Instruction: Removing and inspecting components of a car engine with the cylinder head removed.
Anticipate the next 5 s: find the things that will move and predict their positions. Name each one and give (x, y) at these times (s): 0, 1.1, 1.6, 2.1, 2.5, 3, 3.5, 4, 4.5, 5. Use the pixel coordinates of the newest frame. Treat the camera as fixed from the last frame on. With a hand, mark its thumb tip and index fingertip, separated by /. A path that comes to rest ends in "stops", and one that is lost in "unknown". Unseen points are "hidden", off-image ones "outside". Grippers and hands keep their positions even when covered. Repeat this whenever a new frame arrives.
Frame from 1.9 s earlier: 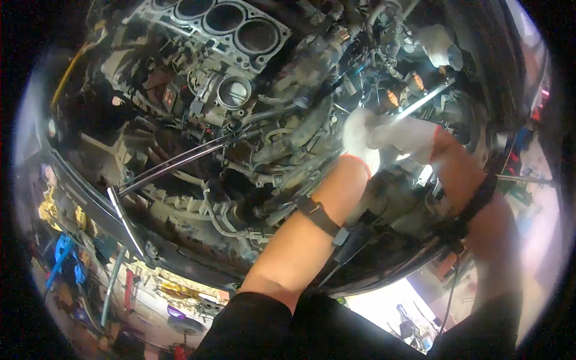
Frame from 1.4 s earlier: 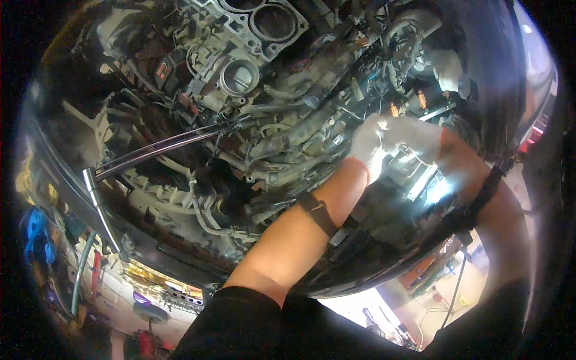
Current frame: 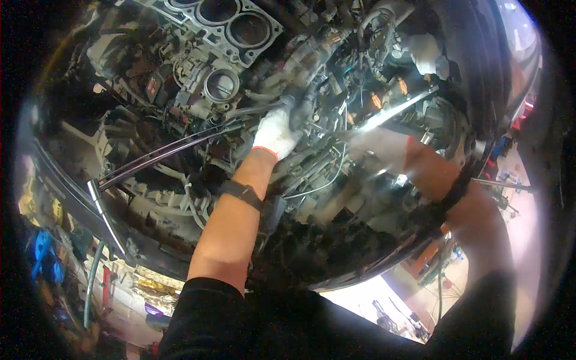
small L-shaped socket wrench: (324, 130) (336, 125) (338, 118) (345, 118) (345, 115) (342, 155) (348, 227) (332, 195) (346, 195) hidden
metal coolant housing assembly: (304, 65) (304, 65) (304, 65) (304, 65) (304, 65) (304, 65) (304, 65) (304, 65) (304, 65) (288, 62)
thick rubber radiator hose: (293, 104) hidden hidden hidden hidden (296, 124) (296, 124) (295, 110) (298, 100) (295, 99)
left hand: (301, 133)/(289, 111) (301, 117)/(301, 112) (307, 105)/(304, 103) (328, 91)/(320, 117) (329, 92)/(319, 116) (355, 209)/(356, 196) (332, 226)/(335, 211) (299, 124)/(282, 106) (308, 121)/(293, 111) (297, 121)/(287, 115)
right hand: (351, 153)/(339, 149) (339, 141)/(331, 128) (345, 130)/(334, 124) (344, 128)/(336, 126) (340, 128)/(333, 129) (315, 209)/(312, 193) (341, 245)/(338, 242) (334, 216)/(330, 214) (334, 116)/(327, 102) (289, 104)/(286, 101)

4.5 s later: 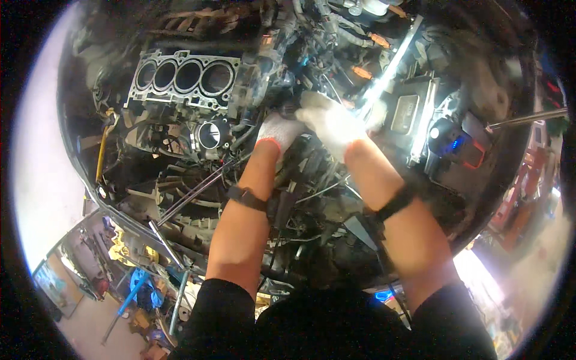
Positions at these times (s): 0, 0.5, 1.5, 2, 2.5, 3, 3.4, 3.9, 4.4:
metal coolant housing assembly: (263, 81) (253, 87) (243, 94) (240, 97) (239, 97) (239, 93) (219, 75) (215, 75) (234, 79)
thick rubber radiator hose: (287, 110) (279, 113) (273, 121) (272, 120) (274, 123) (282, 149) (266, 152) stops
left hand: (305, 125)/(294, 120) (294, 129)/(289, 125) (285, 141)/(287, 134) (282, 151)/(280, 136) (288, 151)/(284, 136) (296, 158)/(287, 142) (265, 157)/(246, 140) (213, 115)/(178, 99) (231, 116)/(205, 96)
right hand: (301, 116)/(300, 103) (271, 121)/(277, 116) (258, 128)/(264, 121) (257, 130)/(256, 125) (259, 135)/(258, 128) (260, 100)/(259, 97) (240, 83)/(234, 88) (236, 98)/(237, 108) (253, 109)/(260, 110)

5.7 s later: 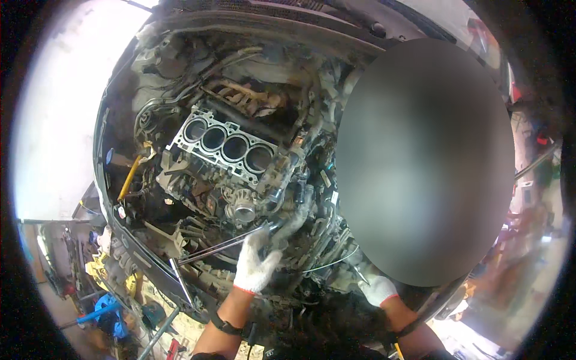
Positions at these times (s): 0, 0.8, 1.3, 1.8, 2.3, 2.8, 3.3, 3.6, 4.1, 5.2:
silver slip-joint pliers: (359, 274) outside (272, 356) (262, 334) (342, 141) (290, 111) (292, 89) (300, 93) (299, 93) (292, 83)
left hand: (280, 254)/(265, 230) outside unknown
right hand: (360, 283)/(365, 283) outside outside/(265, 354) (244, 354)/(264, 313) (336, 178)/(331, 155) (310, 105)/(304, 99) (297, 77)/(293, 79) (301, 82)/(301, 85) (297, 82)/(296, 87) (295, 75)/(294, 76)

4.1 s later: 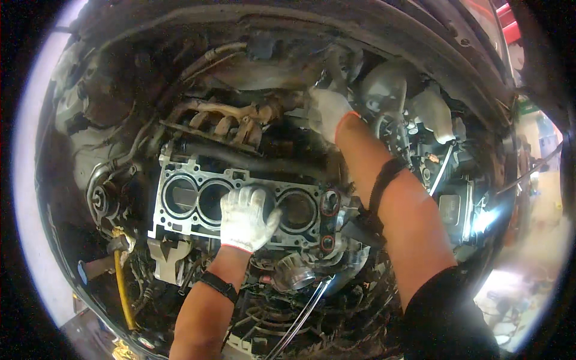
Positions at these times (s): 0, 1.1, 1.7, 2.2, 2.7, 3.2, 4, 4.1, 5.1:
silver slip-joint pliers: (311, 103) (305, 93) (318, 66) (354, 96) (329, 90) (308, 90) (307, 97) (306, 97) (336, 99)
right hand: (308, 90)/(303, 95) (307, 81)/(303, 82) (318, 76)/(315, 74) (397, 177)/(364, 156) (325, 100)/(314, 96) (314, 82)/(308, 84) (307, 101)/(304, 97) (306, 97)/(303, 94) (341, 106)/(329, 101)

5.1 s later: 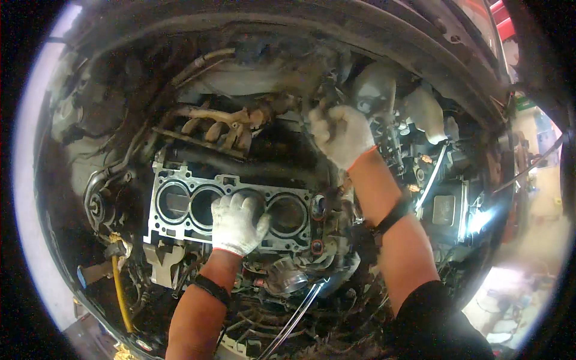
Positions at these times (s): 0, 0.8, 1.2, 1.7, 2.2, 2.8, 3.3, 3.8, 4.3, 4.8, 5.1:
silver slip-joint pliers: (326, 101) (294, 71) (286, 62) (306, 57) (276, 67) (307, 54) (291, 53) (294, 53) (291, 56) (291, 57) (306, 51)
left hand: (266, 216)/(251, 204) (264, 217)/(251, 203) (259, 217)/(248, 204) (257, 218)/(246, 202) (253, 219)/(246, 203) (260, 217)/(253, 203) (257, 218)/(251, 201) stops
right hand: (330, 107)/(318, 103) (320, 63)/(288, 62) (303, 53)/(274, 51) (329, 47)/(298, 38) (301, 51)/(290, 48) (338, 47)/(313, 34) (316, 38)/(296, 33) (322, 41)/(307, 31) (300, 44)/(294, 42) (301, 44)/(293, 43) (327, 41)/(313, 35)

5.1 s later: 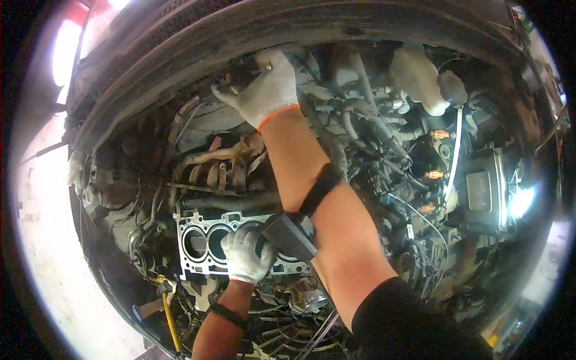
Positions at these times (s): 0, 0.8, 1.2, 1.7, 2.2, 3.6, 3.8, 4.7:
silver slip-joint pliers: (245, 76) (243, 165) (273, 233) stops
right hand: (260, 54)/(245, 55) (248, 189)/(249, 193) (281, 266)/(291, 262) (278, 243)/(282, 229) (293, 69)/(296, 72) (274, 83)/(297, 78) (263, 84)/(298, 57) (311, 187)/(311, 142)

